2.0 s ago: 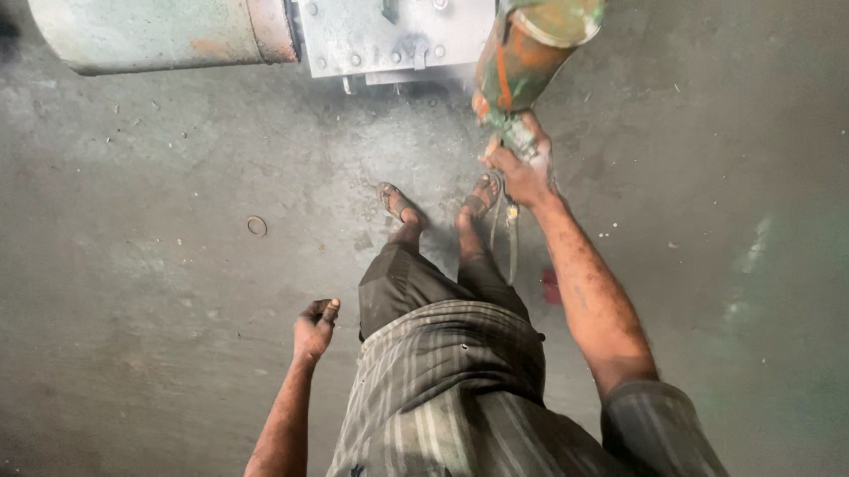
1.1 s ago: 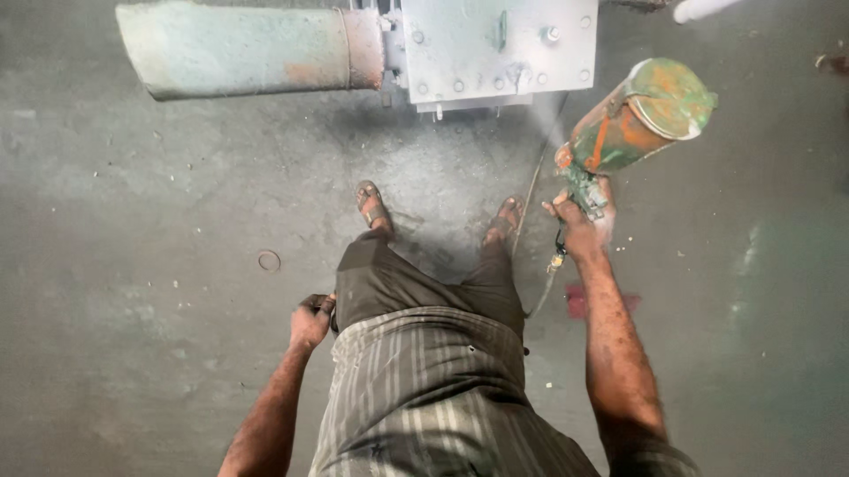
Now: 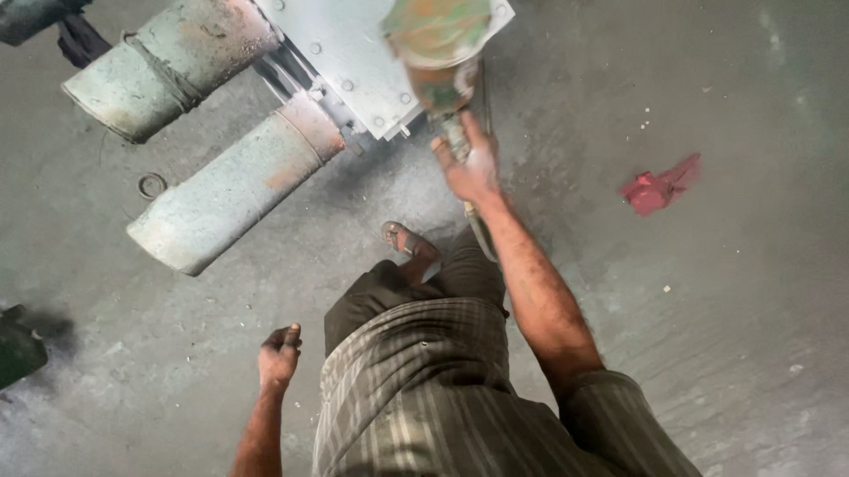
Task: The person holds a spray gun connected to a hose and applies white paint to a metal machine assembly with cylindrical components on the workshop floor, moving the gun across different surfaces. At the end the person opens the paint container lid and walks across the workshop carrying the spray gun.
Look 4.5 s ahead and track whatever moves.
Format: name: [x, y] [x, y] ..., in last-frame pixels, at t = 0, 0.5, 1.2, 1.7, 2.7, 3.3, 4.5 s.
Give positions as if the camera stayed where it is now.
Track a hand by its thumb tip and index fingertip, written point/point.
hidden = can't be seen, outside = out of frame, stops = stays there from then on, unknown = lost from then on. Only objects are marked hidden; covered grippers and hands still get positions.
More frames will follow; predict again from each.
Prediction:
green and orange spray gun with paint cup: [444, 86] [539, 31] outside outside outside [552, 48] [389, 87]
thin air hose: [483, 244] [555, 211] [618, 125] [626, 116] [602, 119] [598, 180] [406, 243]
left hand: [299, 313]/[300, 319] [322, 339]/[317, 349] [419, 332]/[410, 339] [436, 331]/[427, 343] [434, 353]/[427, 361] [429, 310]/[421, 320] [249, 299]/[248, 302]
right hand: [444, 147]/[457, 111] [526, 102]/[526, 78] [547, 45]/[538, 28] [550, 2]/outside [549, 6]/[548, 0] [547, 111]/[549, 102] [384, 152]/[418, 108]

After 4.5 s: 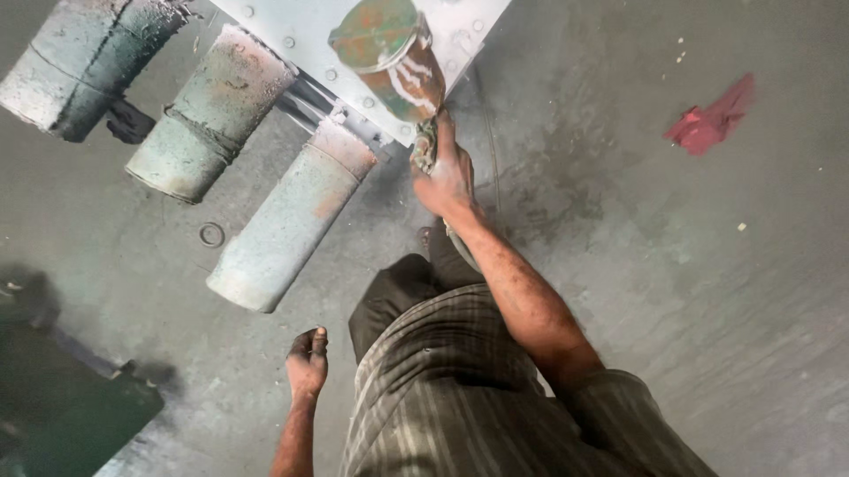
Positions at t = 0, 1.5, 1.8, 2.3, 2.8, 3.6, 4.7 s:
green and orange spray gun with paint cup: [411, 95] [416, 156] [420, 174] [415, 186] [431, 200] [300, 114] [363, 53]
thin air hose: [459, 244] [361, 298] [356, 302] [361, 325] [377, 321] [396, 286] [459, 298]
left hand: [322, 324]/[321, 327] [198, 305]/[206, 312] [184, 306]/[190, 310] [253, 260]/[248, 247] [374, 305]/[366, 231] [347, 169]/[352, 178] [390, 115]/[390, 144]
right hand: [419, 159]/[444, 109] [374, 207]/[390, 181] [375, 220]/[397, 193] [375, 233]/[389, 212] [390, 244]/[406, 217] [390, 301]/[409, 274] [496, 349]/[500, 338]

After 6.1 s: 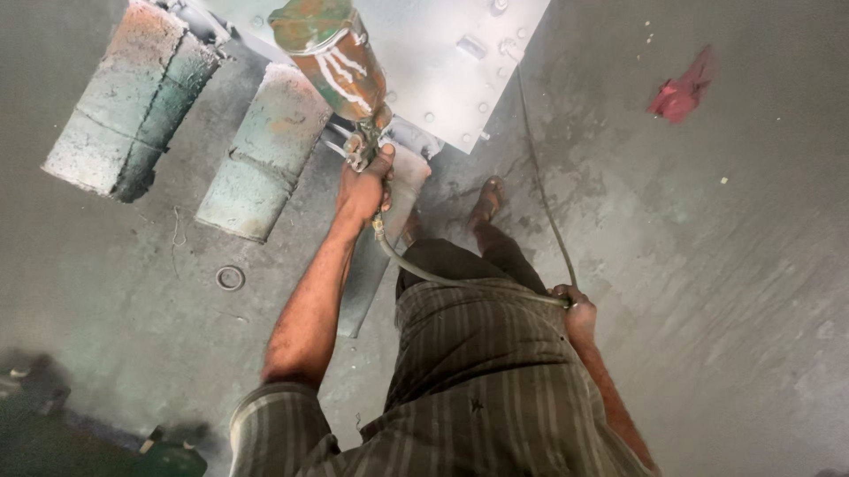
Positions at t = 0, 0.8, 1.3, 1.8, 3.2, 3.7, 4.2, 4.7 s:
green and orange spray gun with paint cup: [353, 90] [377, 124] [398, 115] [331, 95] [350, 135] [323, 117] [329, 120] [316, 59]
thin air hose: [471, 285] [474, 305] [494, 293] [485, 283] [490, 300] [480, 292] [472, 297] [472, 269]
left hand: [389, 146]/[387, 168] [409, 182]/[405, 181] [438, 160]/[427, 167] [381, 146]/[381, 169] [398, 184]/[391, 197] [374, 171]/[373, 178] [367, 181]/[360, 190] [363, 118]/[360, 136]
right hand: [555, 287]/[552, 278] [547, 288]/[556, 288] [564, 285]/[572, 286] [564, 265]/[576, 256] [570, 273]/[579, 263] [565, 264]/[576, 254] [553, 264]/[564, 251] [554, 252]/[566, 243]

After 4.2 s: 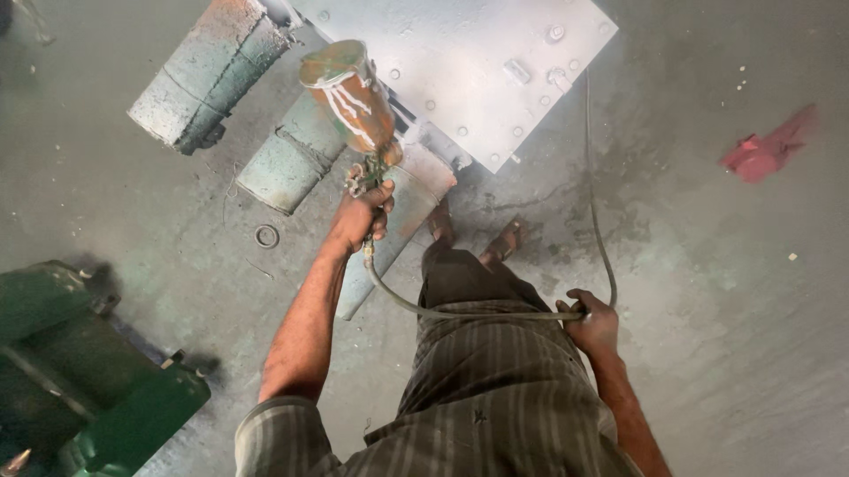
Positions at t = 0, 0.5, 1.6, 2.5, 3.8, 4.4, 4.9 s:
green and orange spray gun with paint cup: [363, 125] [362, 68] [401, 41] [421, 50] [597, 76] [631, 45] [563, 134]
thin air hose: [471, 315] [477, 289] [475, 275] [489, 280] [620, 285] [717, 247] [755, 198]
left hand: [387, 186]/[380, 194] [395, 128]/[390, 144] [420, 106]/[417, 100] [437, 96]/[434, 111] [584, 135]/[566, 120] [640, 103]/[615, 95] [623, 125]/[610, 143]
right hand: [560, 304]/[573, 294] [562, 293]/[576, 288] [553, 286]/[566, 281] [562, 302]/[574, 299] [680, 293]/[692, 287] [807, 234]/[822, 230] outside

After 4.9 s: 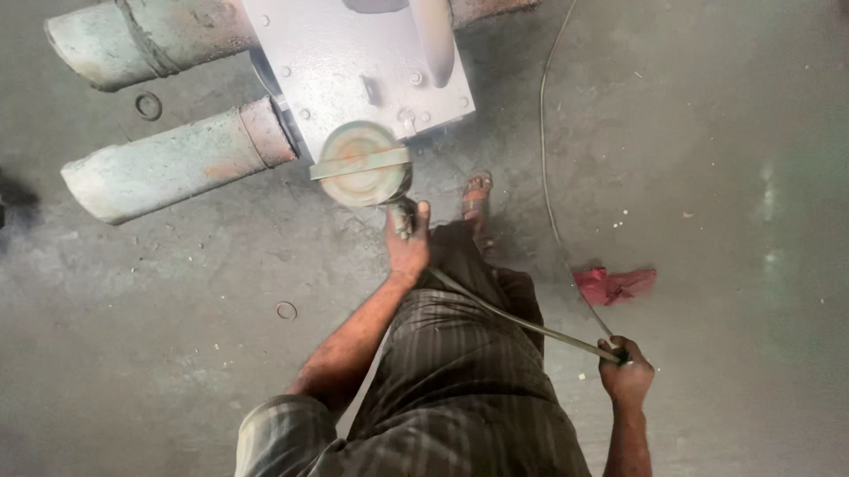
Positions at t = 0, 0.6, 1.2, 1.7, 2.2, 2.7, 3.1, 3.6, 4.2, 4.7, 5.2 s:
green and orange spray gun with paint cup: [378, 179] [195, 72] outside outside outside outside outside outside outside outside outside
thin air hose: [520, 321] [428, 280] [299, 230] [284, 225] [271, 235] [269, 229] [273, 229] [280, 224] [296, 237] [315, 217] [285, 197]
left hand: [427, 201]/[416, 210] [271, 139]/[271, 135] outside/[184, 4] outside outside/[146, 12] outside/[151, 9] outside/[138, 15] outside/[144, 4] outside/[195, 12] outside outside
right hand: [600, 333]/[613, 332] [522, 325]/[534, 320] [370, 311]/[370, 321] [361, 308]/[363, 319] [354, 289]/[360, 314] [351, 289]/[351, 317] [357, 294]/[358, 311] [352, 295]/[360, 308] [377, 303]/[378, 318] [388, 294]/[392, 310] [346, 285]/[344, 306]

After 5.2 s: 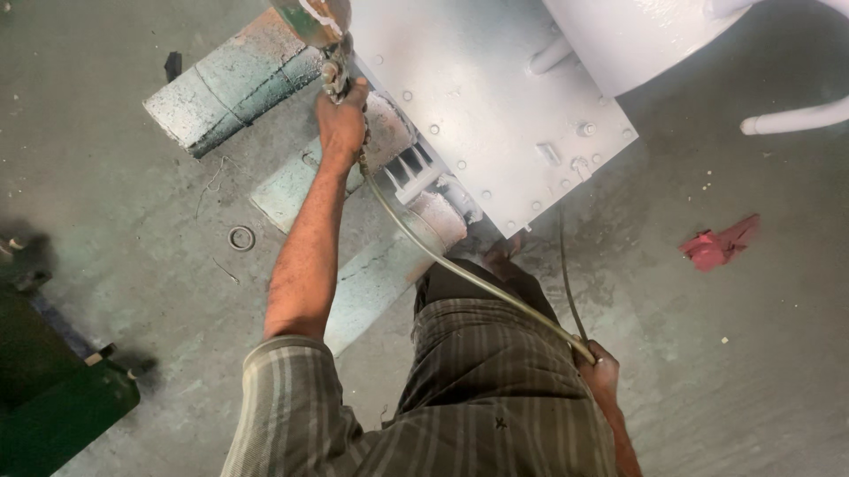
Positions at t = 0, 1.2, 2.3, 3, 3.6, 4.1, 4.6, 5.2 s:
green and orange spray gun with paint cup: [325, 29] [408, 40] [430, 46] [437, 66] [407, 67] [471, 99] [506, 90] [382, 69]
thin air hose: [467, 276] [466, 301] [484, 303] [492, 298] [486, 297] [488, 319] [499, 316] [470, 304]
left hand: [366, 68]/[364, 80] [421, 102]/[413, 114] [445, 90]/[441, 101] [462, 70]/[454, 83] [441, 67]/[431, 83] [471, 122]/[464, 107] [482, 126]/[475, 107] [410, 68]/[403, 87]
right hand: [573, 334]/[577, 354] [570, 344]/[571, 368] [584, 357]/[576, 367] [589, 350]/[581, 367] [590, 354]/[586, 377] [576, 358]/[582, 381] [581, 361]/[573, 365] [581, 345]/[582, 370]

